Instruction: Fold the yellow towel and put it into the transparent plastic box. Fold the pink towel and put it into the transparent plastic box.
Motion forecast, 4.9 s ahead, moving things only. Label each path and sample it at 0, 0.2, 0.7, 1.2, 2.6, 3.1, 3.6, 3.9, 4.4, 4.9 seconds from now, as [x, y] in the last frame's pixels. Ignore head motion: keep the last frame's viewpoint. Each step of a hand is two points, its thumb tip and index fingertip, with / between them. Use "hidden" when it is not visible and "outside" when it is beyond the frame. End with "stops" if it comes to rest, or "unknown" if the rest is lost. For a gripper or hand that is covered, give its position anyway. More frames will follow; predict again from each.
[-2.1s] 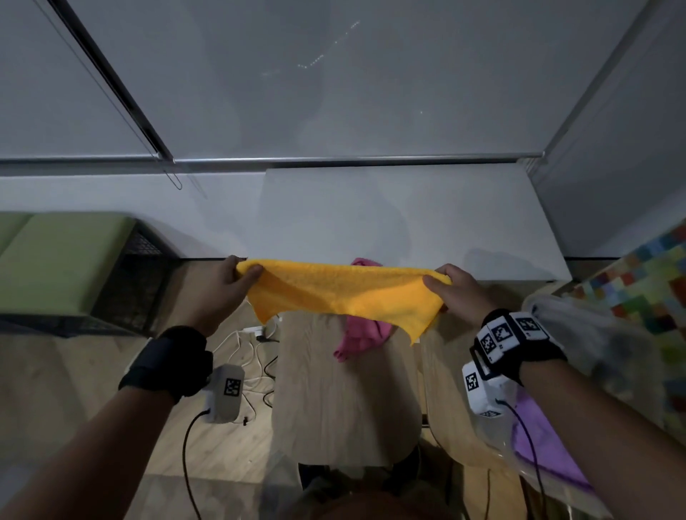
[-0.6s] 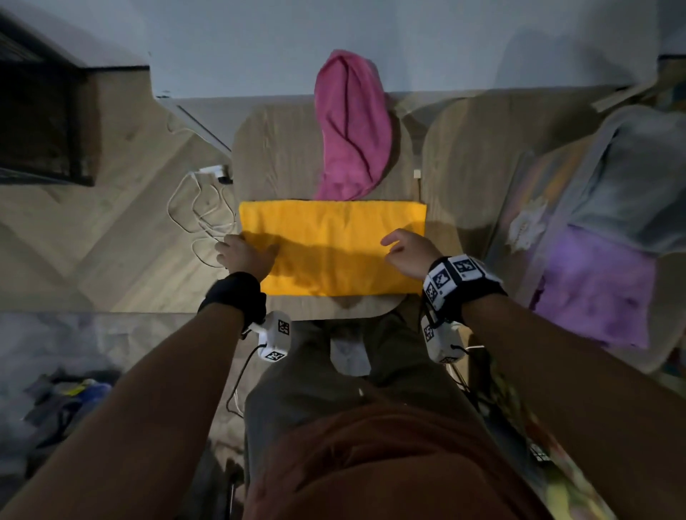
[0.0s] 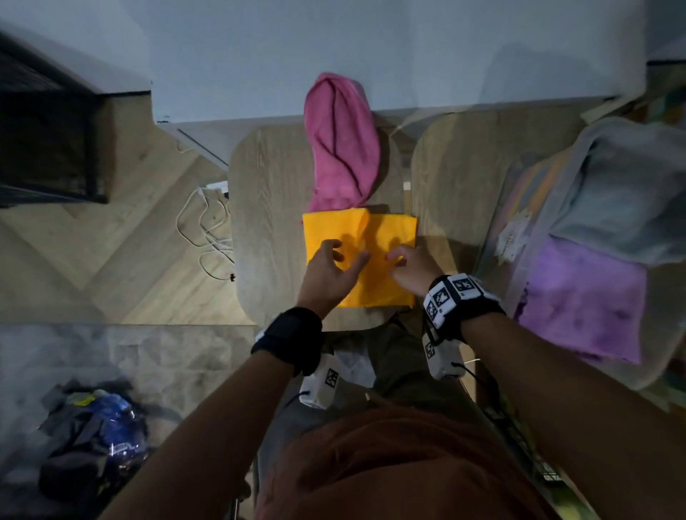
yellow towel: [360, 255] [357, 257] [377, 257] [386, 261] [601, 197] [590, 188] [584, 187] [653, 206] [634, 202] [634, 202]
pink towel: [342, 143] [342, 143] [342, 143] [342, 143] [342, 143] [342, 143] [342, 143] [342, 143] [341, 146] [346, 173]
left hand: [362, 253]/[341, 248] [334, 255]/[302, 246] [376, 248]/[362, 243] [385, 257]/[366, 252] [664, 164]/[667, 112] [615, 199]/[620, 160] [609, 203]/[615, 159] [553, 133]/[546, 95] [332, 164]/[325, 142] [334, 197]/[326, 205]
right hand: [389, 269]/[385, 260] [393, 268]/[390, 261] [389, 237]/[376, 254] [404, 252]/[423, 237] outside outside [651, 209]/[654, 199] [646, 150]/[643, 147] [367, 152]/[376, 149] [343, 207]/[346, 205]

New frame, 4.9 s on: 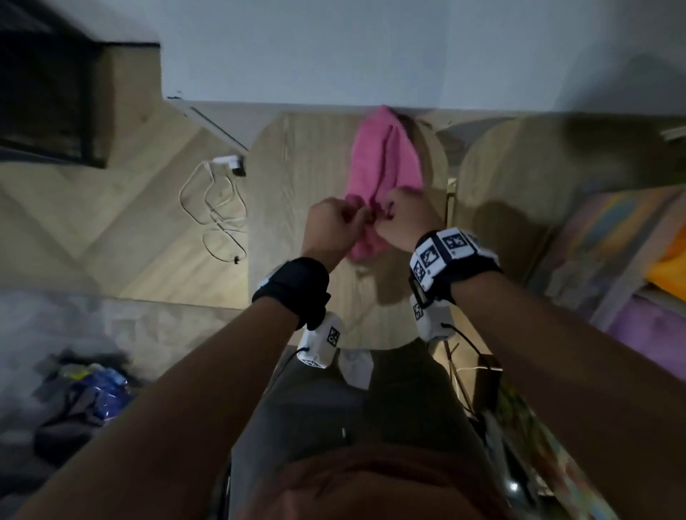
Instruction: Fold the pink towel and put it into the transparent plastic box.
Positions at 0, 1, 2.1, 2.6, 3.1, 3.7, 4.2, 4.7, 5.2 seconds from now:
pink towel: [383, 177] [370, 175] [392, 215] [371, 226] [319, 240] [309, 140] [329, 207] [342, 173] [354, 283]
left hand: [369, 208]/[358, 215] [260, 143]/[270, 115] [435, 158]/[409, 178] [377, 219]/[381, 201] [304, 168]/[332, 176] [185, 118]/[182, 106] [230, 156]/[227, 151] [252, 219]/[259, 213] [298, 319]/[304, 319]
right hand: [378, 220]/[382, 217] [491, 119]/[495, 111] [419, 126]/[398, 138] [392, 168]/[419, 133] [390, 224]/[387, 208] [459, 77]/[440, 63] [426, 150]/[431, 146] [429, 208]/[432, 199] [420, 313]/[417, 310]

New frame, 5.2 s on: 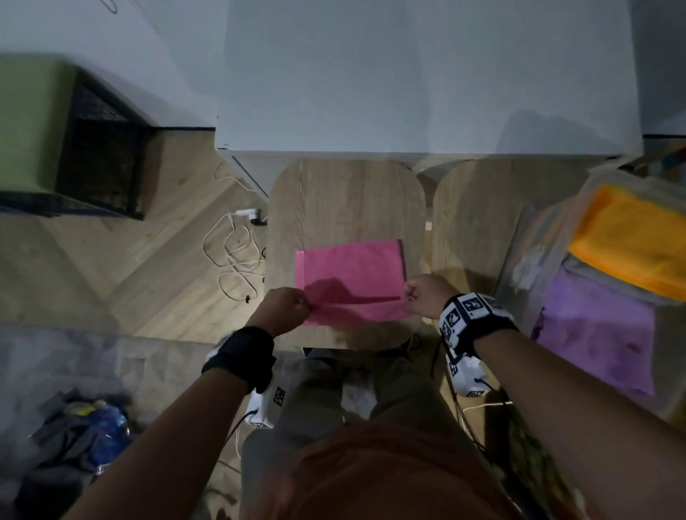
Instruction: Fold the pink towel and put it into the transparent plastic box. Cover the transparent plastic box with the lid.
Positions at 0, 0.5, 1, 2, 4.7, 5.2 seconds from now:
yellow towel: [632, 241] [632, 241] [632, 241] [632, 241] [562, 194] [390, 181]
pink towel: [353, 281] [351, 271] [356, 270] [390, 251] [529, 289] [378, 265]
transparent plastic box: [606, 289] [606, 289] [606, 289] [606, 289] [525, 256] [384, 241]
left hand: [306, 309]/[311, 311] [305, 254]/[298, 251] [322, 259]/[308, 267] [399, 237]/[389, 245] unknown
right hand: [408, 304]/[405, 302] [401, 252]/[398, 232] [395, 269]/[401, 235] [403, 242]/[410, 245] [642, 264]/[637, 257] [453, 230]/[459, 226]

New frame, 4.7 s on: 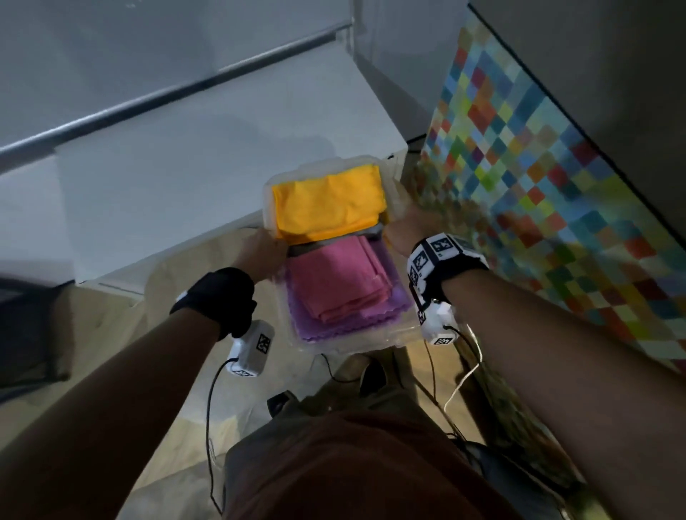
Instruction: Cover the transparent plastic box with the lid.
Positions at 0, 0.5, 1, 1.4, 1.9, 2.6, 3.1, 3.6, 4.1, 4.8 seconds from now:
yellow towel: [328, 203] [203, 249] stops
pink towel: [338, 279] [226, 317] [227, 323] stops
transparent plastic box: [338, 255] [227, 295] [210, 291] [227, 293] stops
transparent lid with handle: hidden [373, 256] [373, 256] [373, 256] [373, 256] [383, 266] [359, 188] [268, 175] [158, 213] [161, 259]
right hand: [385, 227]/[398, 221] [266, 263]/[277, 257] [284, 251]/[298, 259] [332, 268]/[342, 264] [370, 246]/[378, 245] [426, 259]/[438, 247] [426, 149]/[420, 151] [280, 98]/[289, 95] [139, 189]/[160, 151] [142, 204]/[175, 196]

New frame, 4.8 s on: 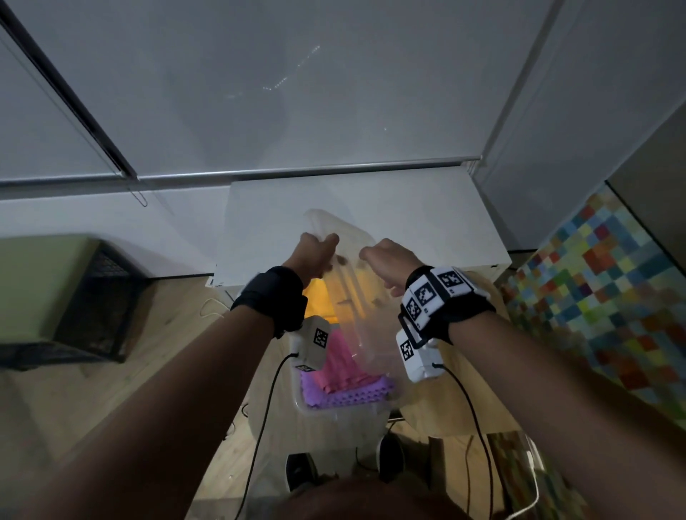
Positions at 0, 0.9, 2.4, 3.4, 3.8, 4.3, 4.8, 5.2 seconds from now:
yellow towel: [338, 295] [338, 295] [330, 297] [284, 341] [283, 342] [283, 342] [283, 342] [293, 327]
pink towel: [341, 365] [341, 365] [347, 359] [349, 341] [351, 340] [351, 340] [351, 340] [361, 324]
transparent plastic box: [343, 354] [343, 354] [342, 341] [322, 341] [325, 341] [325, 341] [324, 341] [334, 326]
transparent lid with handle: [354, 295] [342, 341] [343, 335] [322, 335] [324, 336] [324, 336] [323, 336] [334, 320]
left hand: [334, 241]/[336, 253] [303, 303]/[296, 301] [295, 318]/[280, 280] [262, 343]/[244, 333] [268, 327]/[261, 337] [266, 328]/[246, 341] [265, 328]/[244, 345] [276, 309]/[251, 325]
right hand: [365, 254]/[372, 254] [388, 330]/[398, 308] [384, 310]/[388, 304] [385, 305]/[394, 285] [377, 301]/[391, 320] [382, 304]/[397, 315] [384, 306]/[391, 306] [396, 288]/[408, 298]

